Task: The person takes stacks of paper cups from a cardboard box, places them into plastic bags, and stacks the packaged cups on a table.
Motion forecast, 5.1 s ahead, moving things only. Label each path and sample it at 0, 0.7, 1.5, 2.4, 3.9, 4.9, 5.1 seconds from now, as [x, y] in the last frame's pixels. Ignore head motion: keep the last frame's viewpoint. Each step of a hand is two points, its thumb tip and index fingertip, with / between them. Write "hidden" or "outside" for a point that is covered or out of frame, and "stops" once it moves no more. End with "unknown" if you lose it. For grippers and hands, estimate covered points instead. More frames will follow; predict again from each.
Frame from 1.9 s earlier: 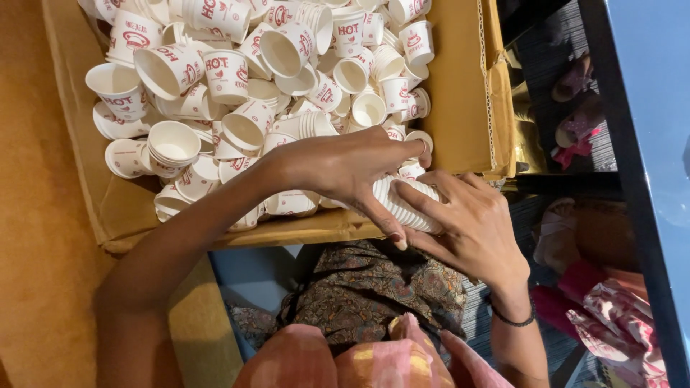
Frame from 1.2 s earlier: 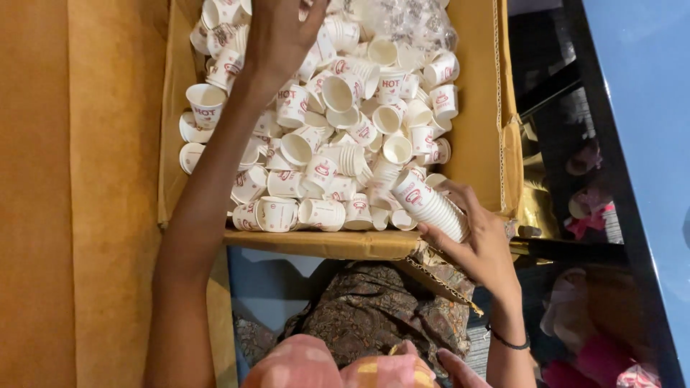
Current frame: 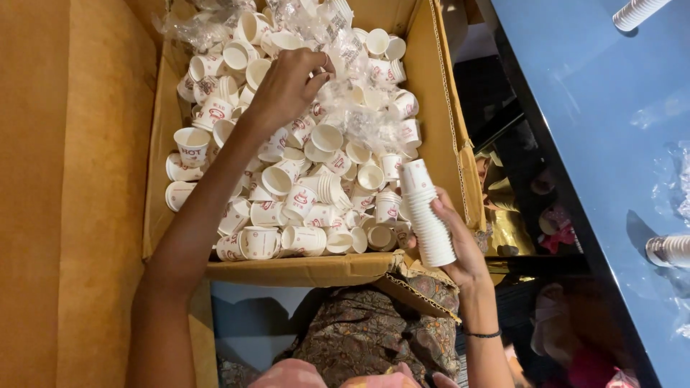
tall stack of paper cups: [427, 213] [423, 212] [446, 204] [461, 202] [449, 172] [432, 180] [394, 160]
clear plastic bag: [361, 102] [403, 153] [430, 139] [440, 161] [402, 178] [410, 176] [401, 166]
left hand: [320, 73]/[328, 62] [380, 161]/[389, 148] [410, 167]/[424, 125] [407, 209]/[468, 172] [405, 196]/[428, 155] [421, 202]/[452, 157] [429, 222]/[465, 182]
right hand: [437, 202]/[420, 185] [438, 205]/[423, 192] [451, 208]/[455, 186] [455, 201]/[469, 163] [480, 174]/[461, 163] [452, 194]/[452, 167] [443, 181]/[458, 171]

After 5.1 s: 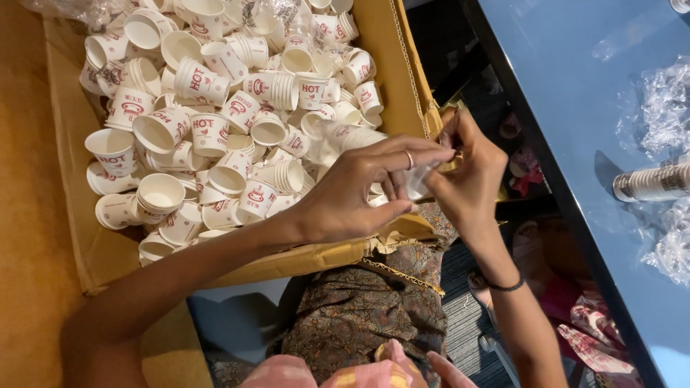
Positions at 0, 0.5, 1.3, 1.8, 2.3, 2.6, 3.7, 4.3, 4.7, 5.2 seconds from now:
tall stack of paper cups: [369, 149] [400, 137] [431, 145] [511, 193] [655, 230] [634, 231] stops
clear plastic bag: [377, 153] [417, 158] [433, 151] [515, 189] [655, 230] [634, 231] stops
tall stack of paper cups: hidden hidden hidden hidden hidden hidden [428, 192] [438, 212] [440, 217] [429, 209]
left hand: [411, 206]/[447, 160] [410, 177]/[428, 142] [404, 209]/[443, 170] [445, 235]/[462, 232] [397, 329]/[370, 319] [354, 308]/[320, 288] [418, 206]/[399, 187] [419, 224]/[409, 211] [423, 235]/[413, 219] [423, 223]/[428, 158]
right hand: [422, 158]/[437, 145] [437, 160]/[445, 149] [433, 185]/[450, 186] [478, 229]/[455, 179] [639, 224]/[674, 229] [646, 232]/[649, 235] [410, 207]/[447, 169] [414, 227]/[460, 197] [407, 228]/[456, 193] [399, 223]/[476, 180]

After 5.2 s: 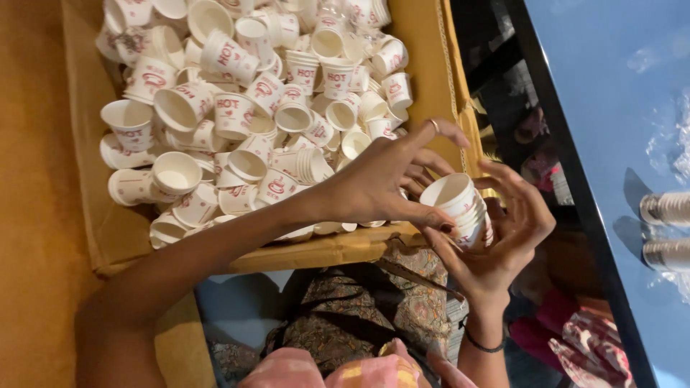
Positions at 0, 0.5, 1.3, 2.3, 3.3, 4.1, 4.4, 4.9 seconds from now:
tall stack of paper cups: [457, 209] [329, 6] [359, 53] [351, 33] [378, 64] [317, 4] [336, 19] [377, 59]
short stack of paper cups: hidden [330, 111] [330, 111] [352, 128] [410, 118] hidden hidden hidden
white paper cup with red print: hidden hidden hidden hidden hidden [345, 79] [363, 80] [414, 67]
left hand: [451, 223]/[460, 154] [350, 14]/outside [376, 69]/[361, 30] [370, 41]/outside [396, 87]/[373, 32] [347, 29]/outside [354, 43]/outside [395, 84]/[364, 30]
right hand: [422, 220]/[513, 184] [397, 93]/[402, 65] [381, 89]/[433, 33] [363, 152]/[362, 139] [410, 134]/[469, 82] [340, 97]/[338, 64] [358, 94]/[365, 67] [418, 71]/[402, 43]

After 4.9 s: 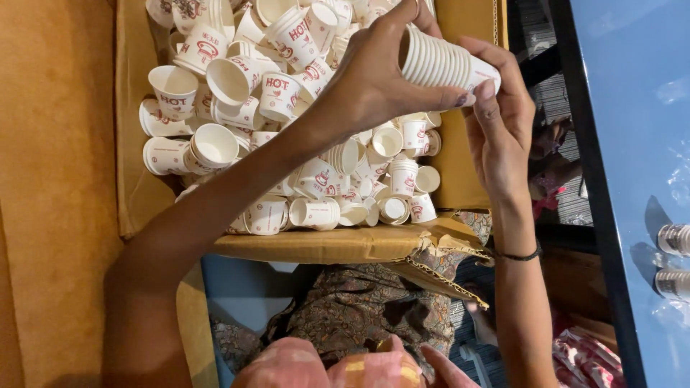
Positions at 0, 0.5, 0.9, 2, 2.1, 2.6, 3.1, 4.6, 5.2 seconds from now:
tall stack of paper cups: [444, 67] [426, 40] [436, 88] [439, 53] [437, 52] [439, 53] [450, 95] [454, 115] [441, 82]
white paper cup with red print: [387, 141] [388, 143] [455, 105] hidden hidden hidden hidden hidden hidden
short stack of paper cups: [340, 154] [340, 154] [340, 154] [364, 149] [371, 157] [435, 158] [484, 140] [519, 126] hidden
left hand: [458, 95]/[436, 36] [439, 58]/[421, 14] [442, 108]/[433, 60] [447, 63]/[461, 31] [447, 61]/[462, 29] [448, 63]/[461, 31] [463, 100]/[476, 76] [452, 109]/[479, 85] [450, 85]/[472, 35]
right hand: [486, 85]/[471, 54] [390, 162]/[389, 125] [432, 124]/[461, 86] [374, 170]/[382, 134] [383, 175]/[391, 139] [433, 184]/[463, 142] [462, 152]/[536, 117] [486, 139]/[577, 97] [410, 155]/[415, 135]

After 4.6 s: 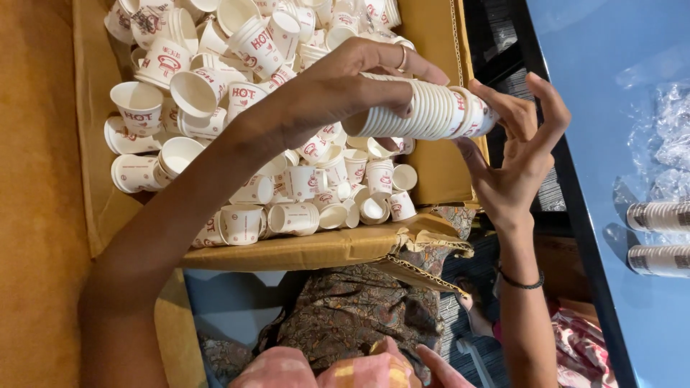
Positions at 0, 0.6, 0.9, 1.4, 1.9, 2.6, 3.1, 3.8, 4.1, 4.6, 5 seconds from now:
tall stack of paper cups: [415, 108] [399, 77] [391, 82] [393, 120] [352, 32] [342, 72] [376, 98] [333, 31] [341, 30] [337, 30] [352, 31]
white paper cup with red print: hidden [386, 145] [397, 140] [452, 106] hidden hidden hidden hidden hidden hidden hidden
short stack of paper cups: hidden hidden hidden hidden hidden [424, 82] [437, 73] hidden hidden hidden hidden
white paper cup with red print: hidden hidden hidden hidden hidden hidden hidden hidden [290, 117] [347, 94] hidden
white paper cup with red print: hidden hidden hidden hidden [275, 155] [275, 155] [275, 155] [275, 155] [275, 155] [275, 155] [303, 161]
left hand: [410, 102]/[436, 77] [406, 79]/[425, 29] [399, 82]/[416, 33] [410, 122]/[419, 77] [368, 38]/[374, 1] [362, 73]/[375, 17] [383, 114]/[401, 26] [346, 5]/outside [353, 13]/outside [354, 7]/outside [369, 12]/outside
right hand: [451, 130]/[526, 83] [384, 150]/[387, 131] [393, 145]/[400, 139] [410, 129]/[479, 65] [344, 90]/[342, 79] [429, 83]/[433, 61] [449, 79]/[439, 52] [293, 137]/[274, 101] [300, 139]/[296, 111] [347, 109]/[346, 103] [315, 177]/[313, 157]

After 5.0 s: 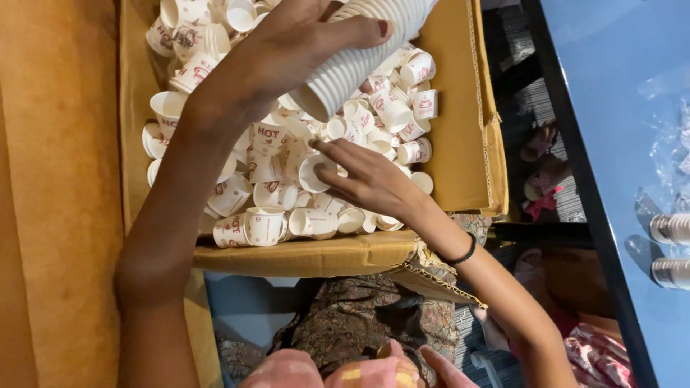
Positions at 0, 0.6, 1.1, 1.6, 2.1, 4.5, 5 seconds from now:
tall stack of paper cups: [364, 52] [369, 50] [374, 53] [388, 98] [412, 156] hidden hidden
white paper cup with red print: [316, 172] [323, 174] [326, 137] [456, 102] [475, 114] hidden hidden
clear plastic bag: hidden hidden hidden hidden hidden [368, 5] [506, 185]
left hand: [380, 36]/outside [384, 38]/outside [385, 45]/outside [406, 103]/[426, 45] [429, 159]/[430, 108] outside [488, 152]/[497, 131]
right hand: [327, 188]/[325, 169] [335, 188]/[328, 169] [322, 158]/[327, 135] [429, 110]/[459, 105] [447, 134]/[512, 121] unknown

